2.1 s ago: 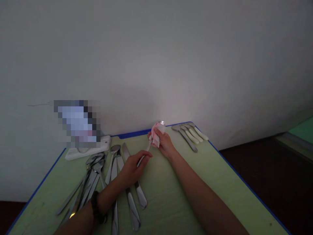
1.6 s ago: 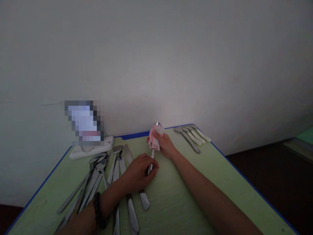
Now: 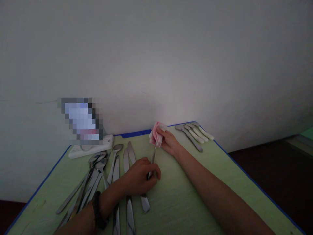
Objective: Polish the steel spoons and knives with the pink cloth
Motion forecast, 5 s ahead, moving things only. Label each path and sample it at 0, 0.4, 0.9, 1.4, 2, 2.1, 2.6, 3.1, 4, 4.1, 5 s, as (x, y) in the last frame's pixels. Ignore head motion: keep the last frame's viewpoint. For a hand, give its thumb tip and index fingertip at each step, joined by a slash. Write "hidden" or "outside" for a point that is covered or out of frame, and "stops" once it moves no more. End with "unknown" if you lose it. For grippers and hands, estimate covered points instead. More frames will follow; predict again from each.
left hand: (152, 177)/(160, 179) (152, 178)/(159, 179) (152, 176)/(159, 179) (155, 173)/(158, 180) (155, 170)/(158, 178) (155, 170)/(159, 177) (155, 167)/(160, 171) (156, 172)/(159, 178) (156, 172)/(158, 179) (155, 172)/(158, 179) (155, 168)/(160, 175)
right hand: (156, 128)/(154, 130) (156, 136)/(150, 131) (160, 124)/(157, 126) (152, 131)/(151, 136) (160, 123)/(152, 129) (159, 124)/(151, 129) (154, 126)/(150, 133) (168, 121)/(159, 123) (154, 127)/(153, 133) (153, 129)/(153, 134) (158, 123)/(153, 129)

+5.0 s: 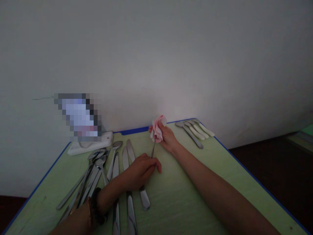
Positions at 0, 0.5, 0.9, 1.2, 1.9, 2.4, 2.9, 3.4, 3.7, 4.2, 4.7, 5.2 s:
pink cloth: (157, 129) (154, 131) (158, 129) (155, 132) (158, 129) (159, 129) (155, 131) (160, 128) (161, 128) (154, 133) (153, 135) (153, 135)
long steel spoon: (154, 148) (152, 148) (154, 148) (151, 149) (153, 147) (154, 145) (150, 140) (153, 136) (154, 138) (152, 135) stops
left hand: (155, 165)/(159, 171) (154, 161)/(159, 166) (154, 167)/(161, 173) (154, 164)/(160, 170) (153, 164)/(160, 171) (157, 163)/(160, 162) (150, 154)/(155, 155) (150, 148)/(146, 146) (150, 148)/(149, 160) (151, 150)/(148, 163) (153, 154)/(148, 166) (152, 152)/(148, 166)
right hand: (157, 120)/(153, 125) (153, 124)/(149, 129) (158, 119)/(153, 126) (150, 126)/(150, 131) (160, 119)/(153, 124) (159, 120)/(154, 124) (153, 123)/(151, 129) (160, 119)/(157, 122) (161, 118)/(157, 122) (151, 127)/(148, 134) stops

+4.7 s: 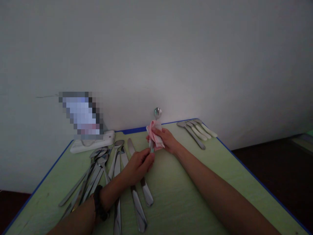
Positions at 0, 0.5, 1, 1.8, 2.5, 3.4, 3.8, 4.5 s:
long steel spoon: (154, 136) (154, 136) (155, 135) (154, 136) (158, 140) (155, 140) stops
left hand: (155, 153)/(149, 166) (153, 152)/(150, 166) (153, 150)/(155, 159) (154, 148)/(150, 159) (158, 157)/(151, 166) (157, 153)/(152, 161) (156, 154)/(152, 163) (152, 147)/(150, 162)
right hand: (152, 128)/(150, 135) (151, 127)/(151, 135) (153, 126)/(151, 134) (153, 125)/(151, 135) (158, 121)/(153, 127) (156, 122)/(152, 129) (159, 120)/(154, 127) (158, 120)/(152, 128)

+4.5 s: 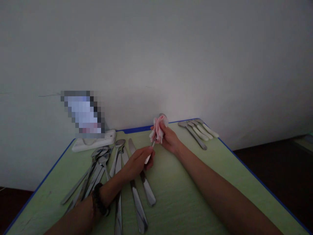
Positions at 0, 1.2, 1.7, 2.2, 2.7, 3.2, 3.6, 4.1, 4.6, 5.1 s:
pink cloth: (158, 129) (157, 130) (159, 129) (159, 129) (159, 129) (165, 128) (164, 128) (160, 130) (167, 127) (157, 131)
long steel spoon: (156, 140) (155, 136) (156, 134) (155, 132) (155, 131) (158, 135) (157, 136) (155, 135) (158, 137) (153, 134)
left hand: (153, 147)/(151, 161) (152, 146)/(149, 161) (153, 144)/(149, 158) (151, 143)/(148, 155) (150, 142)/(148, 153) (152, 144)/(148, 156) (153, 145)/(148, 157) (151, 145)/(148, 157) (154, 148)/(150, 160) (151, 144)/(149, 156)
right hand: (159, 120)/(153, 127) (158, 120)/(152, 123) (165, 118)/(153, 122) (166, 117)/(152, 120) (167, 118)/(154, 121) (173, 119)/(161, 118) (171, 117)/(161, 119) (159, 120)/(155, 125) (168, 118)/(163, 121) (157, 122)/(152, 127)

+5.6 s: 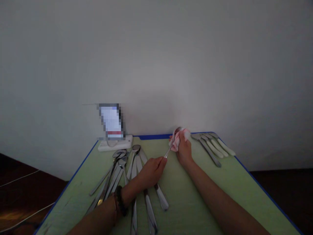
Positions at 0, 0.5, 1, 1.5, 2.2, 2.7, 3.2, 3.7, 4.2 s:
pink cloth: (179, 138) (178, 138) (175, 140) (180, 139) (168, 143) (172, 143) (172, 146) stops
long steel spoon: (170, 148) (171, 147) (168, 147) (172, 146) (164, 139) (169, 144) (191, 157) (207, 146) (206, 146)
left hand: (166, 159)/(162, 169) (166, 159)/(163, 169) (166, 157)/(160, 168) (168, 155)/(161, 174) (163, 151)/(158, 167) (164, 160)/(161, 173) (173, 172)/(169, 177) stops
right hand: (181, 131)/(174, 135) (177, 131)/(172, 137) (183, 129)/(170, 132) (187, 128)/(179, 130) (173, 134)/(164, 141) (174, 150)/(170, 148) (189, 152)/(187, 162) (209, 149)/(206, 150) (207, 145)/(205, 146)

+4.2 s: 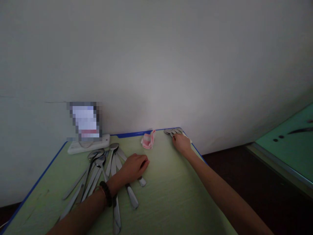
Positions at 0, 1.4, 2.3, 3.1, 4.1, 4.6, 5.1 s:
pink cloth: (148, 140) (148, 140) (146, 139) (134, 145) (134, 146) (144, 140) (149, 135)
long steel spoon: hidden hidden hidden (82, 183) (87, 175) (118, 173) (121, 176)
left hand: (148, 161)/(146, 166) (149, 161)/(146, 166) (114, 149)/(113, 149) (90, 165)/(87, 170) (101, 159)/(94, 165) (130, 158)/(129, 165) (135, 162)/(130, 171)
right hand: (174, 137)/(174, 138) (174, 138)/(173, 138) (142, 147)/(142, 143) (132, 155)/(131, 152) (133, 154)/(134, 152) (147, 140)/(149, 137) (153, 137)/(151, 138)

